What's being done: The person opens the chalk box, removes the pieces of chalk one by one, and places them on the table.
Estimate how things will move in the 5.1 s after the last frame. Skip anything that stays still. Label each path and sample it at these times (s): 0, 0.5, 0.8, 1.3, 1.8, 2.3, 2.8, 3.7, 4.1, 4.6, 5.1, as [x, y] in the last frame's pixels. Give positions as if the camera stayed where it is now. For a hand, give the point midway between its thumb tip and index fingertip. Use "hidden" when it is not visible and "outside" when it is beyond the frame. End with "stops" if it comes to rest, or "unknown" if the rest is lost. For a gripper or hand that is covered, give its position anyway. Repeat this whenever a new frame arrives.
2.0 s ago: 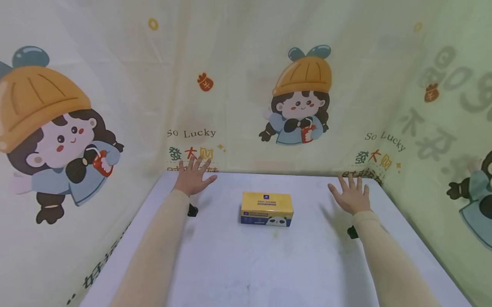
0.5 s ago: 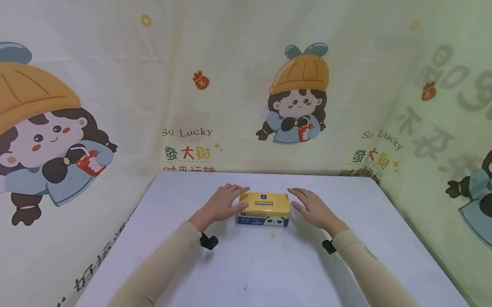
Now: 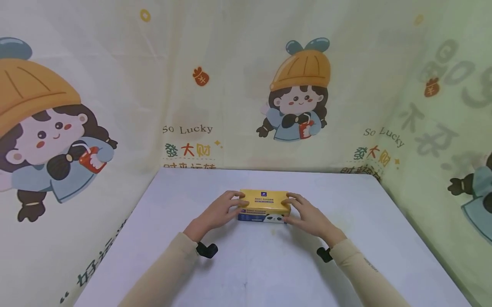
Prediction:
left hand: [245, 209] [247, 207] [248, 206] [251, 206] [251, 209] [252, 208] [252, 208] [250, 198] [246, 189] [248, 186] [254, 196]

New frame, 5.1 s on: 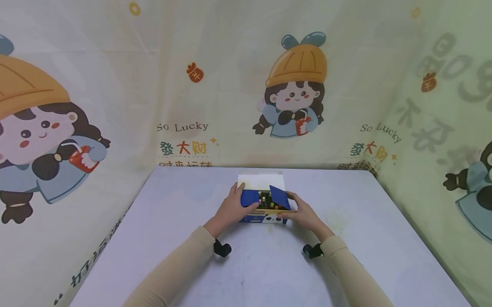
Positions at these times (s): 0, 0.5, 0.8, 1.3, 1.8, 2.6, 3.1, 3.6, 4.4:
left hand: [251, 194] [252, 194] [253, 193] [250, 190] [242, 180] [229, 197] [247, 198] [255, 198] [258, 195]
right hand: [281, 204] [281, 204] [281, 201] [285, 196] [299, 188] [293, 202] [287, 203] [285, 203] [281, 206]

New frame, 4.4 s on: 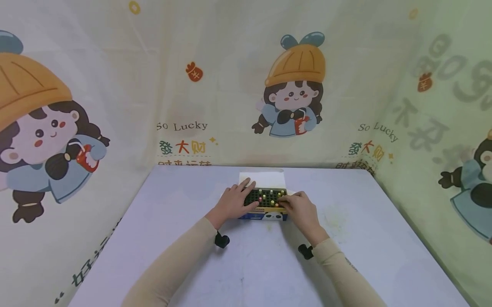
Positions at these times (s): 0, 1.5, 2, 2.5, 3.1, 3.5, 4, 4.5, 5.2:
orange chalk stick: [281, 202] [282, 201] [282, 199] [282, 199] [283, 198] [284, 197] [287, 195] [298, 198] [314, 198]
right hand: [280, 204] [281, 202] [283, 200] [284, 197] [285, 195] [287, 192] [293, 186] [300, 186] [317, 186]

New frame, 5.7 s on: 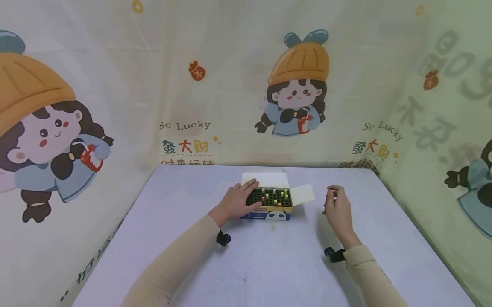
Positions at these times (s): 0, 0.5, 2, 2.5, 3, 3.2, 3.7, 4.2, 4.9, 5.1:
orange chalk stick: [329, 200] [336, 203] [352, 210] [352, 211] [352, 215] stops
right hand: [330, 190] [336, 197] [351, 211] [352, 211] [352, 206] [347, 203] [330, 190] [318, 181] [287, 189] [280, 193]

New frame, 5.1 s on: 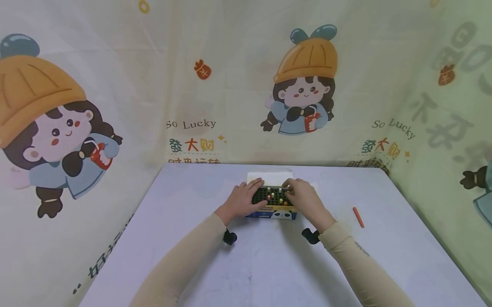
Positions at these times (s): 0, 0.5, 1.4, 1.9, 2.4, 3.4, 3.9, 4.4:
yellow chalk stick: [285, 204] [284, 203] [283, 201] [282, 198] [282, 198] [284, 195] [286, 195] [292, 195]
right hand: [286, 192] [278, 201] [280, 203] [279, 200] [279, 198] [286, 186] [287, 183] [291, 183]

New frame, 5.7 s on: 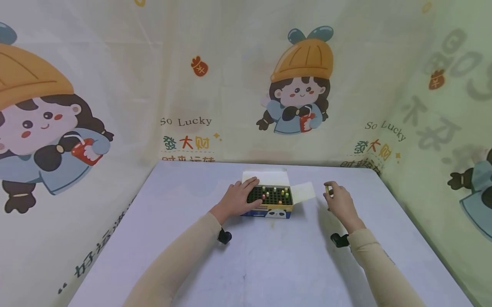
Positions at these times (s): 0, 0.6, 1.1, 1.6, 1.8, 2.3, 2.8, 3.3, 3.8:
yellow chalk stick: [331, 192] [337, 200] [337, 207] [341, 207] [342, 209] [341, 207] [339, 207] [339, 207] hidden
right hand: [326, 191] [335, 201] [337, 208] [343, 208] [350, 210] [345, 208] [345, 208] [345, 209] [342, 203]

